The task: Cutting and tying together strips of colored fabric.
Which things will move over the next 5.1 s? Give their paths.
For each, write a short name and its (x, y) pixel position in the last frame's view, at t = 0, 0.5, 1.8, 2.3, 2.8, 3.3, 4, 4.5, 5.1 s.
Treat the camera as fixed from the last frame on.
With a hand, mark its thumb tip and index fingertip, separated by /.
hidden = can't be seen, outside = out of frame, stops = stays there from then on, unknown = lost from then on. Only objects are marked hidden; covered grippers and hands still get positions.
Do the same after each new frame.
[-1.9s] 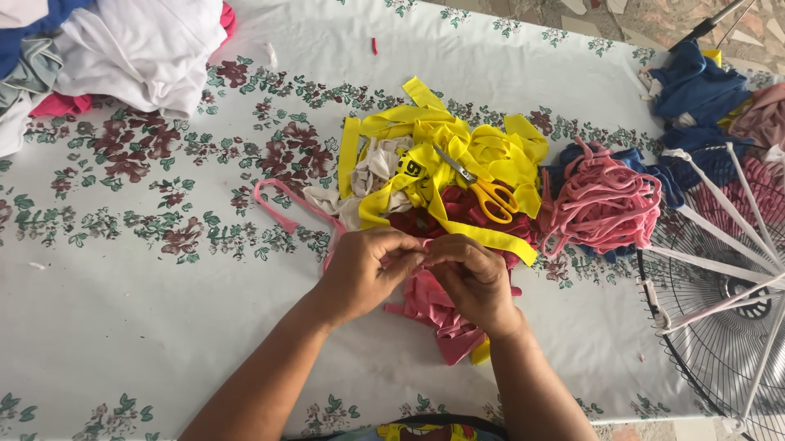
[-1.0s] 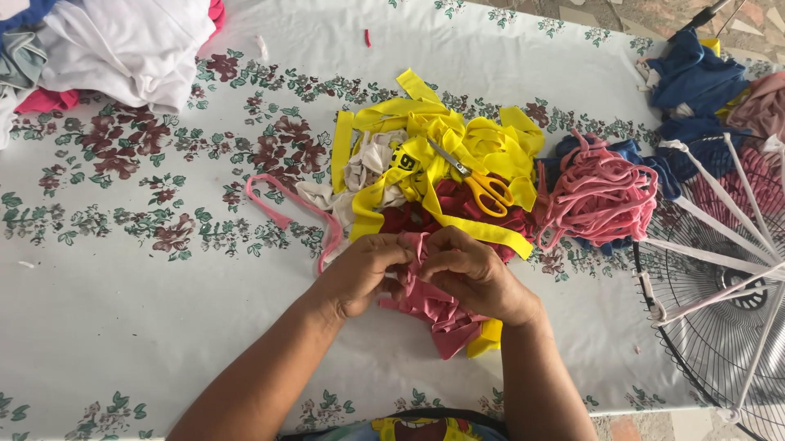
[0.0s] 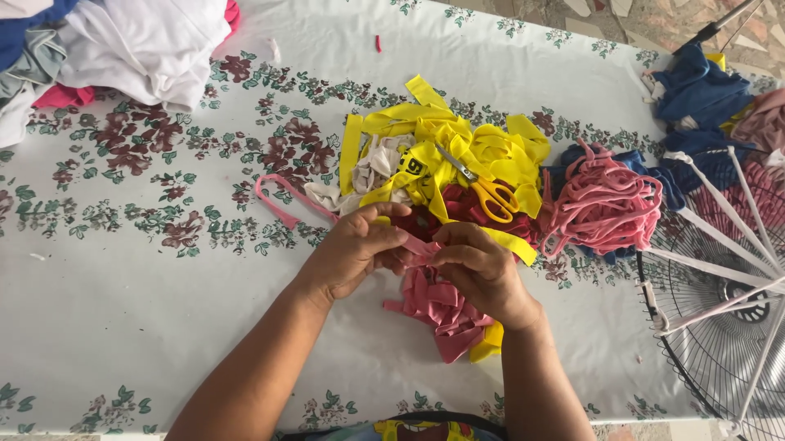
long pink fabric strip: (418, 247) (427, 252) (419, 239) (424, 246) (427, 240) (425, 247) (405, 251) (409, 248) (411, 215)
left hand: (401, 231)/(407, 212) (417, 247)/(418, 233) (406, 232)/(413, 239) (423, 242)/(423, 249) (424, 249)/(426, 245) (422, 240)/(429, 248) (387, 228)/(394, 230) (389, 221)/(384, 215) (336, 180)/(346, 198)
right hand: (438, 265)/(432, 261) (431, 257)/(424, 235) (430, 253)/(424, 252) (430, 247)/(425, 245) (439, 241)/(436, 243) (436, 243)/(429, 247) (407, 282)/(404, 282) (446, 260)/(438, 253) (492, 231)/(490, 255)

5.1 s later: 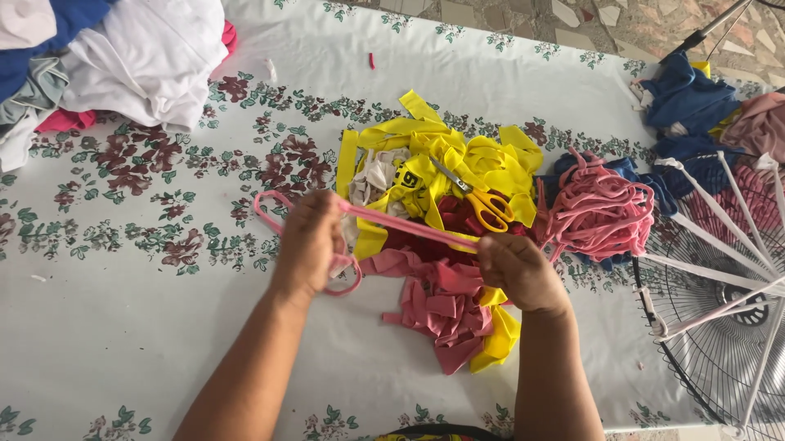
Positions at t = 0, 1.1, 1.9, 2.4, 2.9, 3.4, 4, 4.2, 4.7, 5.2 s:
long pink fabric strip: (405, 227) (380, 222) (396, 257) (406, 223) (412, 222) (415, 231) (417, 246) (416, 244) (421, 249) (415, 246)
left hand: (331, 196)/(341, 212) (263, 186)/(270, 191) (377, 222)/(371, 224) (314, 203)/(310, 204) (300, 199)/(294, 199) (338, 206)/(335, 210) (408, 235)/(411, 241) (415, 241)/(417, 241) (418, 251)/(416, 251) (408, 246)/(415, 251)
right hand: (484, 240)/(484, 264) (516, 222)/(508, 238) (428, 252)/(424, 276) (537, 215)/(542, 228) (583, 210)/(579, 227) (575, 209)/(557, 214) (467, 230)/(474, 212) (454, 237)/(453, 231) (431, 259)/(429, 251) (424, 259)/(418, 252)

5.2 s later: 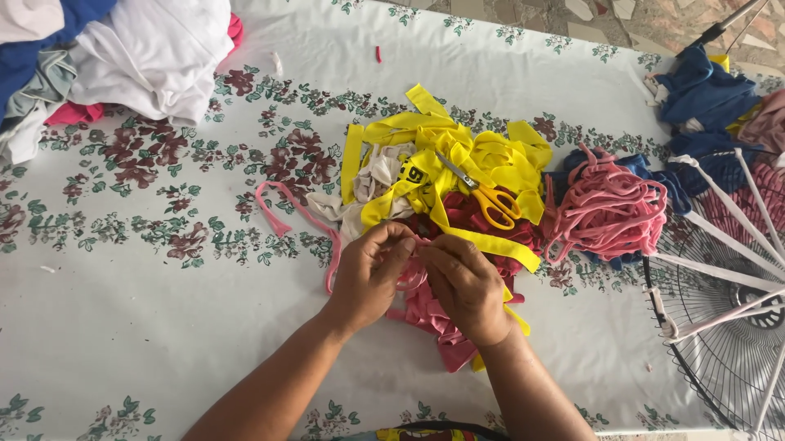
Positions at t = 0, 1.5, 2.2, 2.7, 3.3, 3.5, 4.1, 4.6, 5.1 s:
long pink fabric strip: (420, 244) (412, 238) (419, 243) (419, 246) (427, 259) (430, 263) (397, 244) (410, 229) (376, 232)
left hand: (412, 244)/(419, 249) (407, 236)/(412, 237) (418, 247)/(424, 247) (425, 255)/(433, 253) (418, 258)/(428, 257) (422, 266)/(429, 262) (318, 196)/(328, 203) (282, 193)/(286, 190) (430, 268)/(437, 235)
right hand: (428, 257)/(422, 250) (418, 255)/(413, 247) (420, 255)/(426, 249) (430, 259)/(432, 252) (439, 259)/(433, 258) (433, 265)/(429, 264) (453, 256)/(449, 250) (556, 221)/(556, 216) (448, 258)/(437, 248)

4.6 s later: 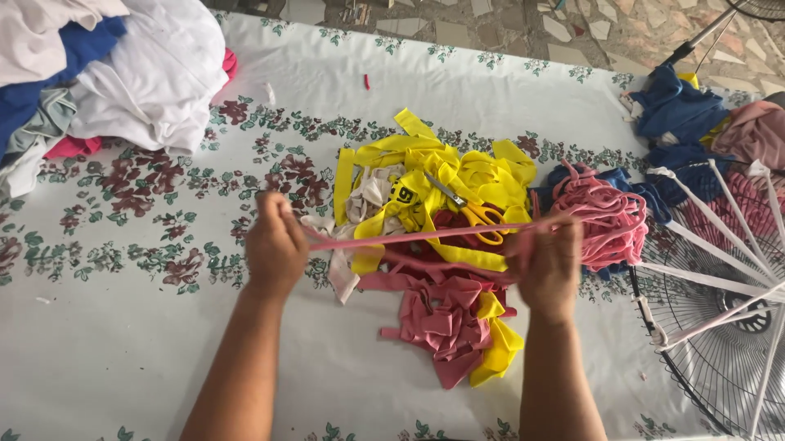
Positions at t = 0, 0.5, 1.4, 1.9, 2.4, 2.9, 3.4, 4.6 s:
long pink fabric strip: (405, 238) (372, 240) (440, 259) (432, 265) (432, 259) (435, 258) (422, 261) (429, 276)
left hand: (281, 205)/(284, 202) (425, 275)/(431, 242) (429, 263)/(437, 263) (421, 262)/(430, 262) (425, 263)/(425, 258) (427, 265)/(431, 261) (414, 261)/(417, 261) (424, 283)/(431, 268)
right hand: (545, 227)/(545, 222) (442, 265)/(431, 254) (449, 262)/(445, 255) (452, 273)/(444, 269) (451, 270)/(452, 255) (455, 259)/(445, 265) (446, 264)/(446, 268) (439, 276)/(441, 271)

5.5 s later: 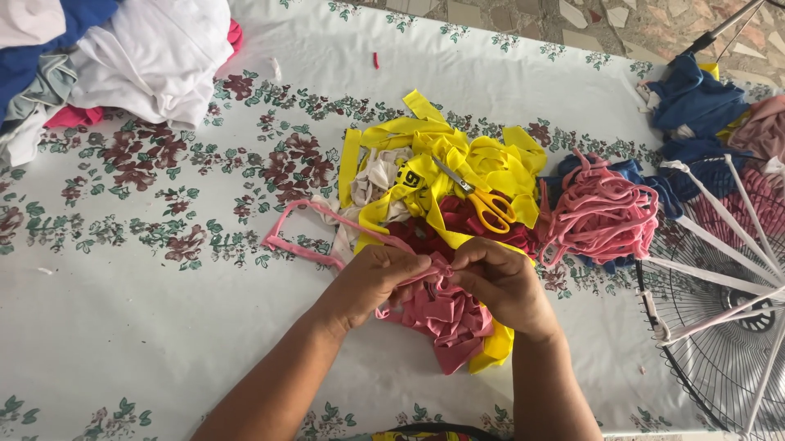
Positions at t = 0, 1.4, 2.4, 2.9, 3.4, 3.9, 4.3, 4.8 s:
long pink fabric strip: (434, 266) (436, 276) (431, 268) (396, 201) (351, 249) (366, 212) (376, 236) (339, 233)
left hand: (426, 262)/(428, 280) (413, 295)/(409, 297) (421, 263)/(412, 275) (272, 178)/(275, 186) (414, 246)/(416, 210) (412, 230)/(383, 258) (312, 191)/(304, 228) (412, 232)/(409, 217)
right hand: (454, 285)/(455, 278) (471, 257)/(464, 264) (447, 262)/(453, 290) (553, 218)/(557, 250) (429, 264)/(431, 283) (421, 260)/(426, 291) (475, 234)/(476, 262) (456, 240)/(467, 244)

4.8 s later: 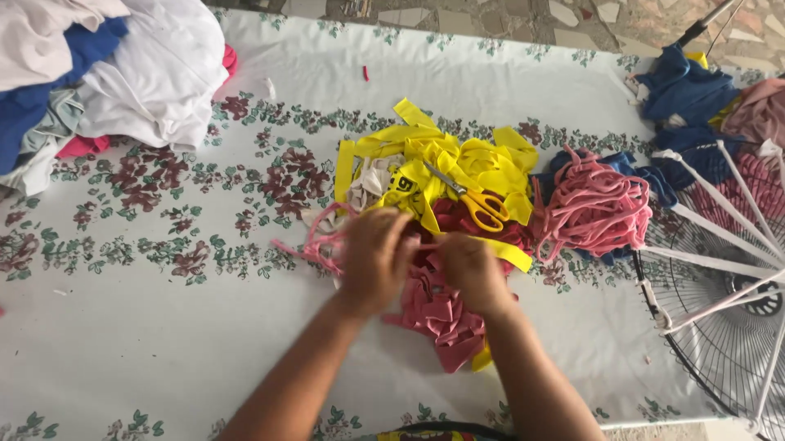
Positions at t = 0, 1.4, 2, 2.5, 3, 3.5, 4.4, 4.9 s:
long pink fabric strip: (337, 239) (395, 238) (332, 239) (438, 244) (420, 265) (454, 242) (453, 245) (440, 260)
left hand: (405, 233)/(401, 219) (345, 215)/(335, 241) (415, 246)/(389, 268) (397, 246)/(377, 265) (427, 268)/(407, 283) (403, 254)/(400, 259) (411, 262)/(406, 270) (421, 272)/(415, 279)
right hand: (451, 241)/(463, 245) (498, 213)/(503, 236) (403, 274)/(399, 274) (593, 212)/(587, 220) (434, 263)/(425, 256) (597, 214)/(600, 224) (540, 214)/(524, 237) (457, 248)/(460, 219)

